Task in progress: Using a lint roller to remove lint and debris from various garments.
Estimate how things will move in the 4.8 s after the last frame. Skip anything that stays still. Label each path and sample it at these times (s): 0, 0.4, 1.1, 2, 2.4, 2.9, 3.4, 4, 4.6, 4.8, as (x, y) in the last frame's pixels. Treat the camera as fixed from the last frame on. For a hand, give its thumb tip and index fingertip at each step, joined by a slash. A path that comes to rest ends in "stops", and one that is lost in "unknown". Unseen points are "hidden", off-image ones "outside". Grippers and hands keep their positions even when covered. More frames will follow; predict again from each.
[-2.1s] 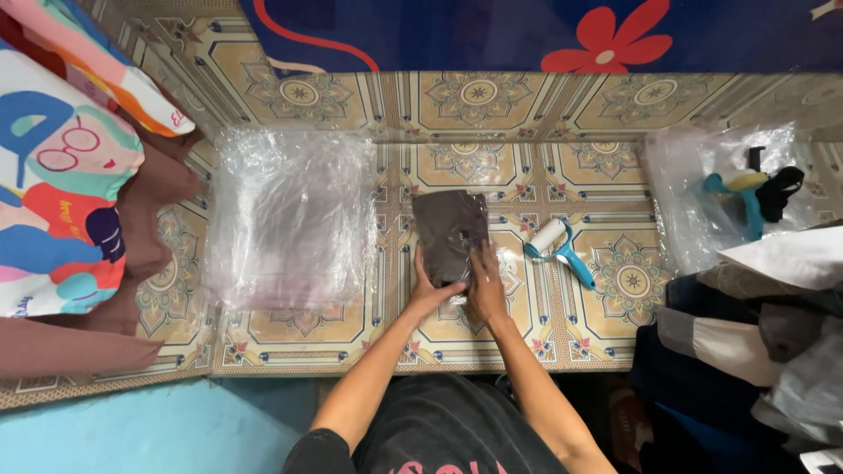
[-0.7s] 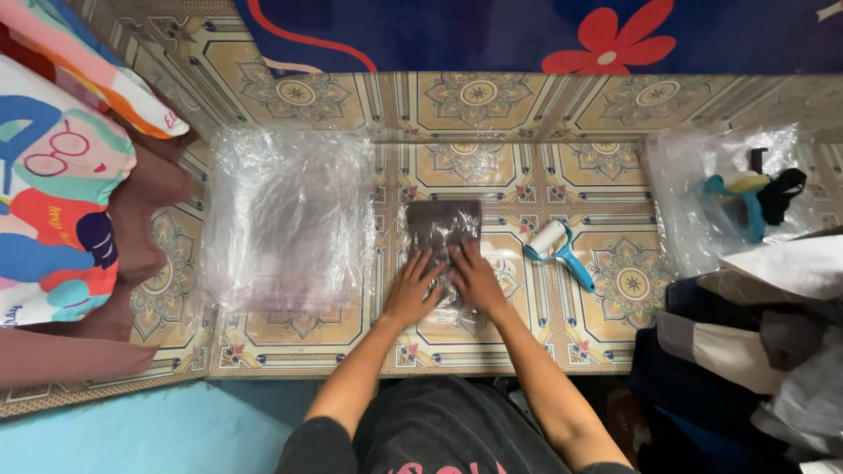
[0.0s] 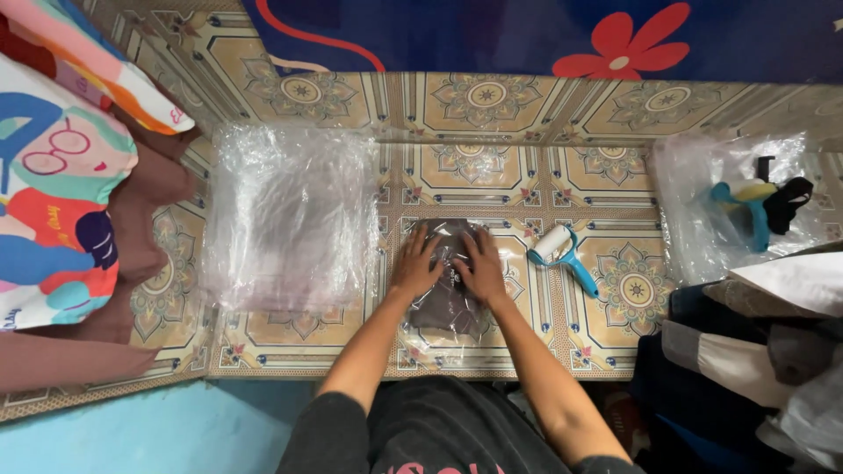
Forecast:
folded brown garment in clear plastic bag: (445, 276) (449, 278) (509, 321) (619, 444) (531, 426) stops
left hand: (442, 262)/(441, 236) (448, 287)/(418, 275) (507, 306)/(497, 277) outside/(735, 473) outside outside outside outside outside outside
right hand: (453, 260)/(462, 232) (461, 279)/(489, 259) (549, 344)/(576, 327) outside outside outside outside outside outside outside

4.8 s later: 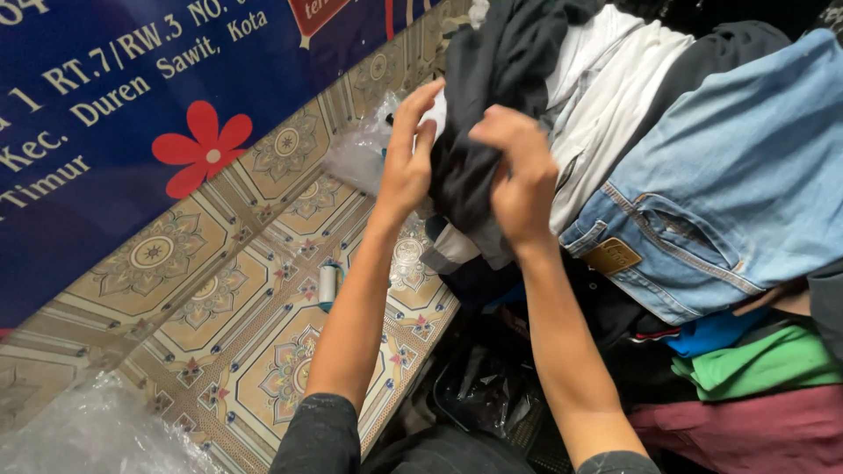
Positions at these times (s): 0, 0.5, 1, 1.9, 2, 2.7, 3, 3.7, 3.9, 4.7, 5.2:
black T-shirt: (487, 112) (483, 127) (469, 156) (367, 275) (353, 293) (247, 359) (246, 376) (245, 387) (248, 386) (247, 383) (242, 361)
left hand: (432, 120)/(442, 84) (448, 190)/(462, 186) (416, 252)/(420, 242) (334, 272)/(320, 250) (311, 289)/(300, 267) (196, 402)/(167, 387) (232, 385)/(222, 381) (239, 387)/(243, 374) (250, 378)/(245, 370) (221, 383)/(226, 378) (155, 370)/(158, 367)
right hand: (509, 141)/(467, 136) (491, 162)/(473, 133) (503, 163)/(510, 108) (395, 243)/(387, 251) (376, 246)/(368, 256) (269, 262)/(263, 267) (319, 307)/(299, 293) (306, 342)/(292, 325) (310, 365)/(280, 347) (300, 333)/(278, 330) (279, 323)/(261, 299)

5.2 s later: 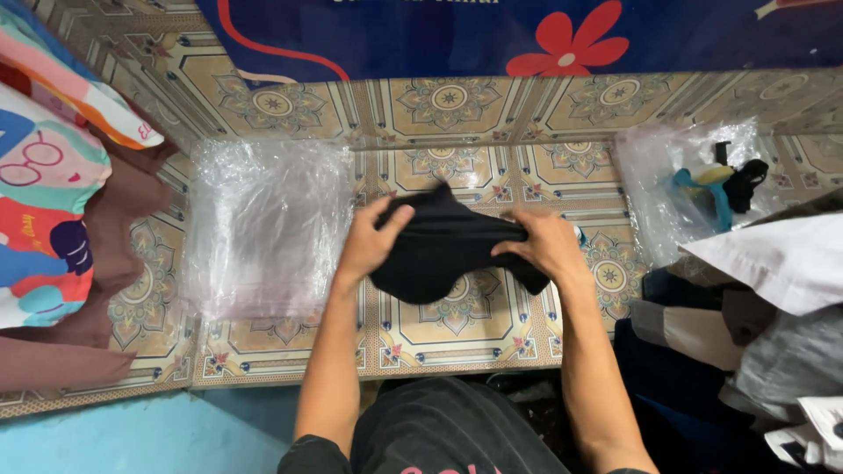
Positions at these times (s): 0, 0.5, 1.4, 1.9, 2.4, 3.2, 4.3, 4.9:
black T-shirt: (445, 246) (421, 221) (435, 226) (426, 223) (438, 229) (466, 234) (424, 220) (426, 226)
blue and white lint roller: (580, 237) (580, 237) (580, 237) (580, 237) (580, 237) (580, 237) (580, 237) (554, 220)
left hand: (414, 208)/(411, 204) (303, 153)/(290, 175) (444, 305)/(434, 276) (422, 267)/(425, 252) (415, 251)/(424, 237) (352, 248)/(357, 221) (365, 311)/(371, 294) (367, 270)/(356, 249)
right hand: (493, 247)/(498, 216) (548, 242)/(543, 239) (476, 283)/(478, 270) (493, 246)/(489, 242) (525, 246)/(517, 231) (599, 228)/(591, 208) (528, 287)/(517, 273) (567, 263)/(577, 255)

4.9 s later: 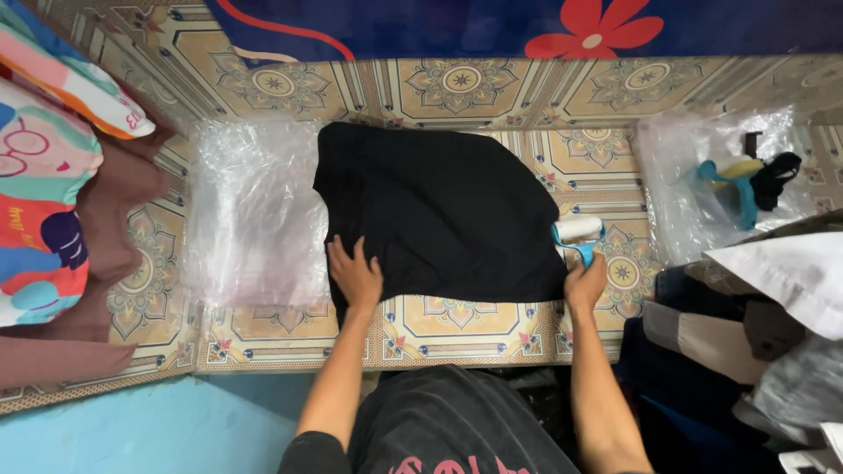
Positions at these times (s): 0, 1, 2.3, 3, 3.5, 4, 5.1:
black T-shirt: (435, 217) (456, 194) (437, 247) stops
blue and white lint roller: (580, 241) (620, 200) (528, 223) (508, 211) (490, 168) (459, 165) (383, 174)
left hand: (373, 262)/(362, 240) (337, 236)/(342, 192) (433, 278)/(424, 250) (457, 282)/(458, 249) (458, 285)/(458, 249) (434, 263)/(443, 241) (355, 235)/(346, 212)
right hand: (580, 259)/(591, 251) (624, 213)/(620, 198) (538, 272)/(551, 250) (522, 224)/(523, 212) (502, 204)/(502, 188) (494, 198)/(486, 182) (434, 208)/(420, 184)

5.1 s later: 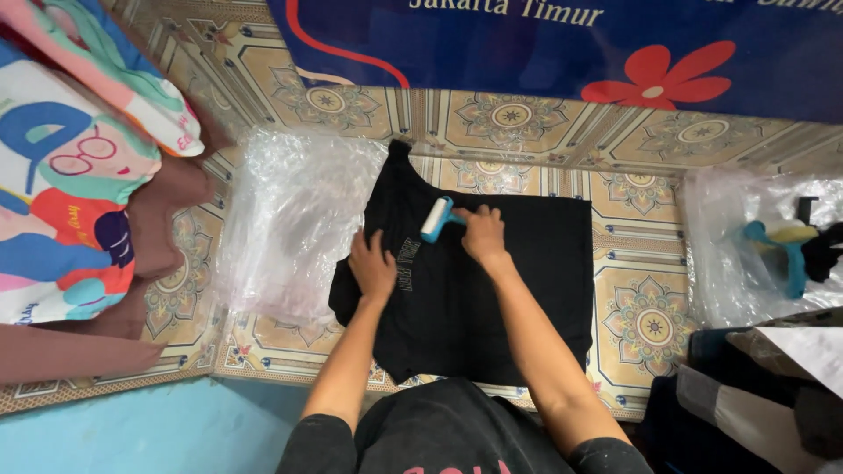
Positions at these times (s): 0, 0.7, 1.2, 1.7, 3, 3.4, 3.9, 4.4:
blue and white lint roller: (441, 219) (411, 215) (412, 237) (490, 274) (566, 273) (568, 264) (498, 253) (412, 266)
left hand: (386, 255)/(380, 231) (340, 235)/(338, 234) (389, 268)/(387, 255) (437, 289)/(442, 270) (464, 312)/(466, 276) (464, 312)/(466, 276) (442, 303)/(441, 281) (375, 280)/(383, 269)
right hand: (468, 238)/(456, 212) (443, 229)/(426, 211) (439, 247)/(424, 233) (493, 292)/(487, 280) (545, 289)/(550, 272) (547, 281)/(548, 265) (505, 284)/(502, 260) (438, 283)/(430, 263)

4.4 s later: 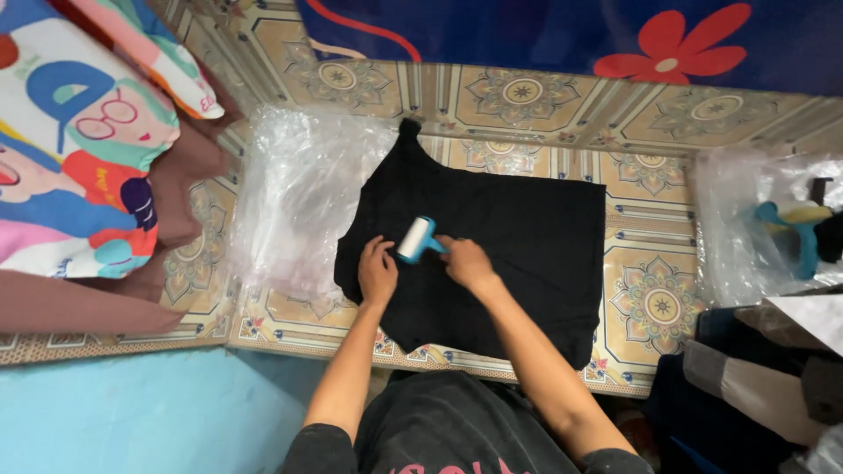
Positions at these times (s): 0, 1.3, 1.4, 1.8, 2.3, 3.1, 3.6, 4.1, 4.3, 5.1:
black T-shirt: (474, 257) (474, 257) (474, 257) (471, 253) (472, 236) stops
blue and white lint roller: (420, 241) (404, 279) (433, 278) (529, 271) (535, 231) (572, 258) (509, 250) (551, 293) (486, 245) (478, 277)
left hand: (384, 254)/(392, 244) (378, 252)/(380, 241) (383, 255)/(381, 242) (457, 289)/(448, 253) (462, 257)/(446, 219) (472, 293)/(469, 259) (449, 287)/(449, 261) (436, 276)/(436, 260) (414, 265)/(419, 253) (395, 265)/(406, 247)
right hand: (445, 257)/(437, 238) (428, 279)/(419, 267) (455, 280)/(453, 267) (553, 288)/(557, 280) (554, 248)/(559, 240) (581, 269)/(587, 267) (520, 266)/(524, 252) (573, 293)/(560, 288) (504, 264)/(497, 244) (504, 285)/(489, 272)

